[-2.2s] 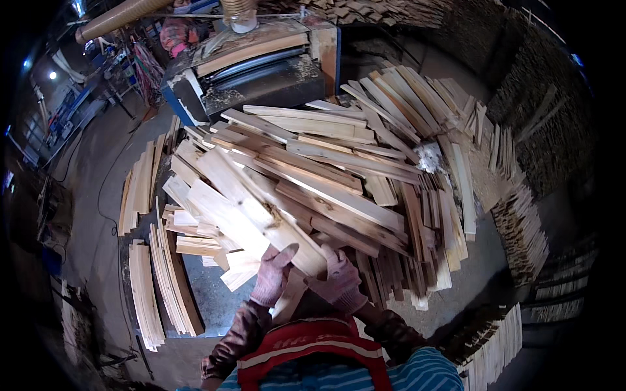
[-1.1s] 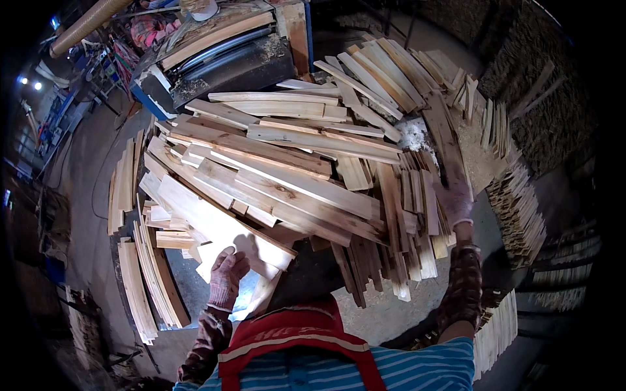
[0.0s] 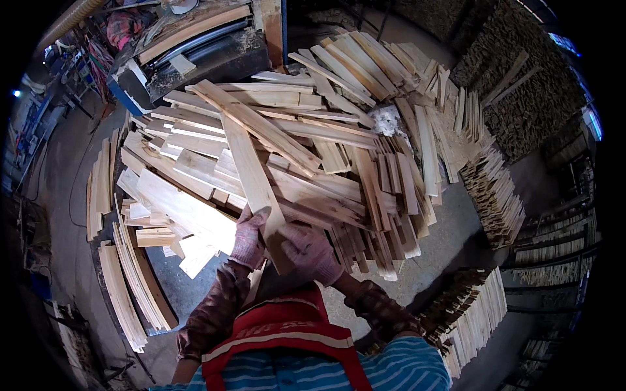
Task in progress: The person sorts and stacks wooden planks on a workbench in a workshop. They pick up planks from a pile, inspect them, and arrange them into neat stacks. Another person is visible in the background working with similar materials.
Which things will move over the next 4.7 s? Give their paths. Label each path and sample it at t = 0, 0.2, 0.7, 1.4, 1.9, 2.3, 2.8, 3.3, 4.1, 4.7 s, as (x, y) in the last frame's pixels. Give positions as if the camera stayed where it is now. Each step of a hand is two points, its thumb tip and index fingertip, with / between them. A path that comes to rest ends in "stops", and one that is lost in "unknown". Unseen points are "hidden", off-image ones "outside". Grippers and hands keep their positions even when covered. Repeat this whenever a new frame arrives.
pale smooth plank: (254, 186) (248, 193) (174, 212) (116, 281) (116, 295) (116, 295) (116, 295) hidden hidden hidden
plank with dark streaked grain: (315, 195) (304, 196) (266, 197) (222, 198) (220, 184) (218, 207) (183, 187) (97, 197) (103, 293) hidden
pale cream plank: hidden hidden hidden hidden hidden hidden hidden hidden (175, 182) (137, 233)
pale plank with a large cracked knot: hidden hidden hidden hidden hidden hidden hidden hidden (196, 219) (170, 234)
left hand: (263, 209)/(264, 196) (252, 217)/(253, 204) (190, 255)/(192, 232) (133, 308)/(127, 296) (144, 292)/(147, 291) (150, 275)/(146, 267) (207, 266)/(212, 252) (110, 245)/(112, 239) (200, 250)/(204, 233) (141, 287)/(157, 273)
right hand: (288, 245)/(288, 223) (319, 220)/(323, 195) (345, 227)/(338, 204) (235, 207)/(259, 182) (225, 234)/(252, 212) (237, 225)/(236, 220) (216, 222)/(218, 208) (294, 198)/(298, 184) (208, 280)/(212, 262) (180, 264)/(179, 250)

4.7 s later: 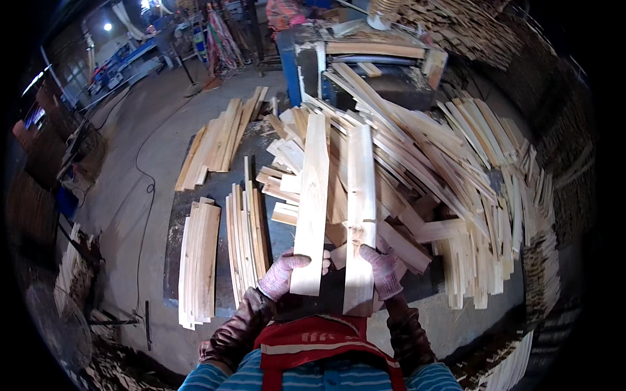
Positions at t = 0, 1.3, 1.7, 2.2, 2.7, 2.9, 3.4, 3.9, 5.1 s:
pale cream plank: (312, 202) (290, 195) (205, 240) (204, 247) hidden hidden hidden hidden hidden
pale plank with a large cracked knot: (361, 215) (274, 176) (320, 164) (330, 176) (408, 177) (487, 171) (535, 209) (529, 208) (534, 216)
left hand: (308, 261)/(323, 250) (275, 212)/(280, 198) (203, 250)/(220, 253) (234, 254)/(224, 246) (367, 234)/(366, 212) (425, 241)/(424, 228) (502, 226)/(498, 226) (506, 220)/(502, 222) (513, 212)/(509, 218)
right hand: (362, 247)/(362, 234) (306, 225)/(315, 206) (347, 217)/(344, 212) (352, 240)/(341, 235) (355, 274)/(383, 245) (426, 256)/(450, 234) (519, 242)/(530, 238) (519, 237)/(526, 232) (521, 234)/(518, 227)

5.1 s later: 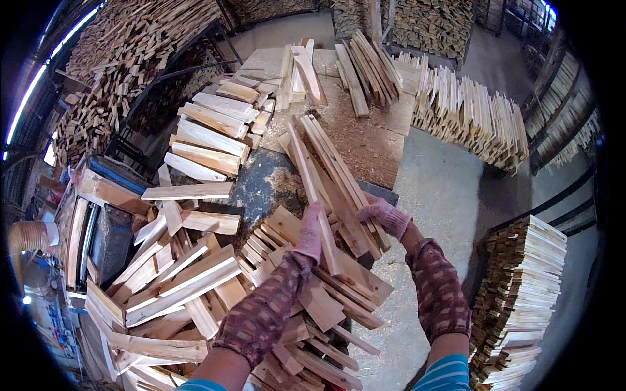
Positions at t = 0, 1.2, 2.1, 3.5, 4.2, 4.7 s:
pale plank with a large cracked knot: (344, 181) (317, 171) (204, 311) hidden hidden hidden
wide light plank: (313, 195) (309, 173) (203, 313) hidden hidden hidden
tan plank: hidden hidden (140, 321) outside outside outside
left hand: (313, 203)/(322, 206) (334, 207)/(341, 207) outside outside outside outside
right hand: (359, 214)/(352, 196) (328, 205)/(351, 176) (177, 337)/(170, 319) (128, 348)/(127, 338) outside outside/(199, 383)

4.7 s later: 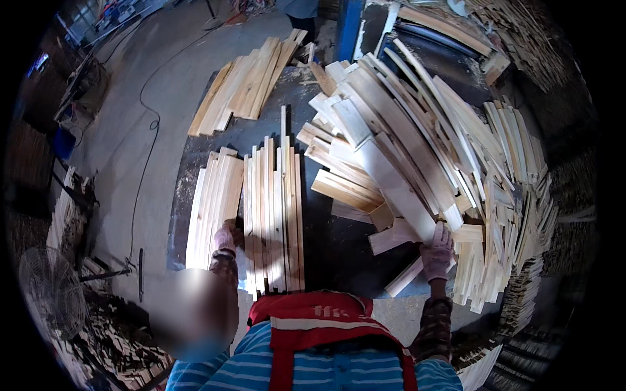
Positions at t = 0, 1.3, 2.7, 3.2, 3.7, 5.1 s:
wide whitish plank: (396, 191) (280, 196) (257, 223) (259, 220) hidden hidden
light plank with a small edge knot: hidden (407, 202) (400, 187) (334, 197) (301, 167) (259, 200)
long pale plank with a knot: hidden hidden hidden hidden (393, 141) (361, 169)
left hand: (229, 220)/(231, 228) (280, 208)/(288, 202) (250, 225)/(236, 216) (339, 224)/(349, 218) (307, 187)/(310, 183) (262, 199)/(261, 197)
right hand: (423, 245)/(442, 223) (384, 272)/(398, 249) (415, 231)/(437, 218) (360, 239)/(362, 219) (413, 214)/(426, 194) (353, 258)/(364, 237)

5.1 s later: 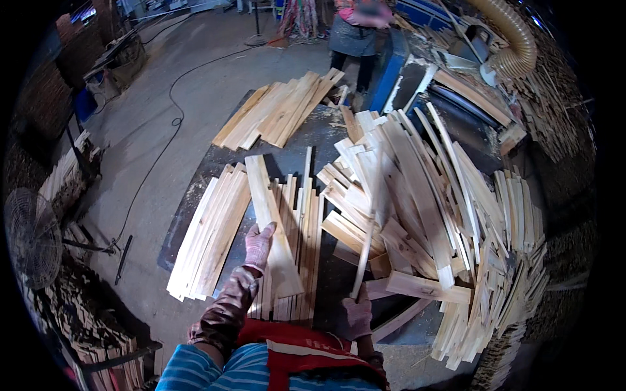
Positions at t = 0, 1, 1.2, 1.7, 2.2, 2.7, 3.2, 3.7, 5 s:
light plank with a small edge knot: (273, 225) (240, 219) (236, 220) (225, 227) (216, 231) (216, 231) hidden hidden hidden
long pale plank with a knot: (372, 220) (311, 198) (317, 192) (318, 199) (258, 214) (289, 211) (288, 175) (223, 241) (221, 229)
yellowish plank with many knots: hidden hidden hidden hidden hidden hidden hidden (419, 248) (320, 213)
whitish grained plank: hidden hidden hidden hidden hidden hidden (383, 185) (383, 185) (386, 204)
left hand: (274, 225)/(273, 223) (230, 223)/(254, 221) (231, 229)/(249, 226) (226, 234)/(209, 221) (267, 232)/(279, 220) (288, 232)/(291, 218) (314, 227)/(311, 205) (212, 235)/(211, 227) (316, 217)/(327, 212)
right hand: (345, 301)/(359, 283) (330, 277)/(325, 268) (331, 276)/(330, 265) (327, 279)/(328, 271) (375, 253)/(394, 234) (347, 246)/(357, 217) (289, 247)/(309, 209) (387, 262)/(403, 245) (372, 258)/(399, 238)

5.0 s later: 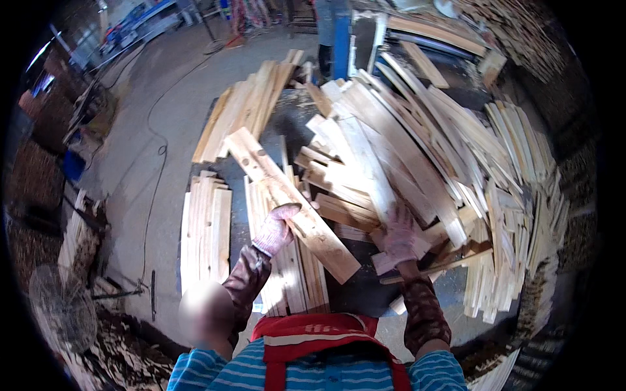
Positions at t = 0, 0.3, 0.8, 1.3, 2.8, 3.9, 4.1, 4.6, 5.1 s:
yellowish plank with many knots: (291, 203) (273, 213) (258, 219) (240, 246) (214, 248) (214, 248) hidden hidden hidden
whitish grained plank: (370, 171) (365, 204) (349, 222) (328, 222) (295, 175) (264, 195) (219, 225) (227, 232) (228, 243)
long beige plank: hidden hidden hidden (376, 176) (376, 176) (373, 173) (371, 179) (380, 198) (330, 195)
left hand: (297, 207)/(308, 197) (259, 194)/(288, 194) (258, 215)/(269, 211) (237, 239)/(241, 236) (300, 217)/(298, 206) (258, 183)/(277, 186) (226, 235)/(227, 232) (239, 232)/(222, 218) (318, 197)/(326, 193)
right hand: (373, 230)/(396, 201) (380, 245)/(371, 234) (362, 252)/(348, 254) (341, 253)/(334, 250) (318, 260)/(325, 252) (392, 245)/(415, 226) (386, 247)/(403, 230) (386, 246)/(384, 237) (384, 253)/(400, 233)

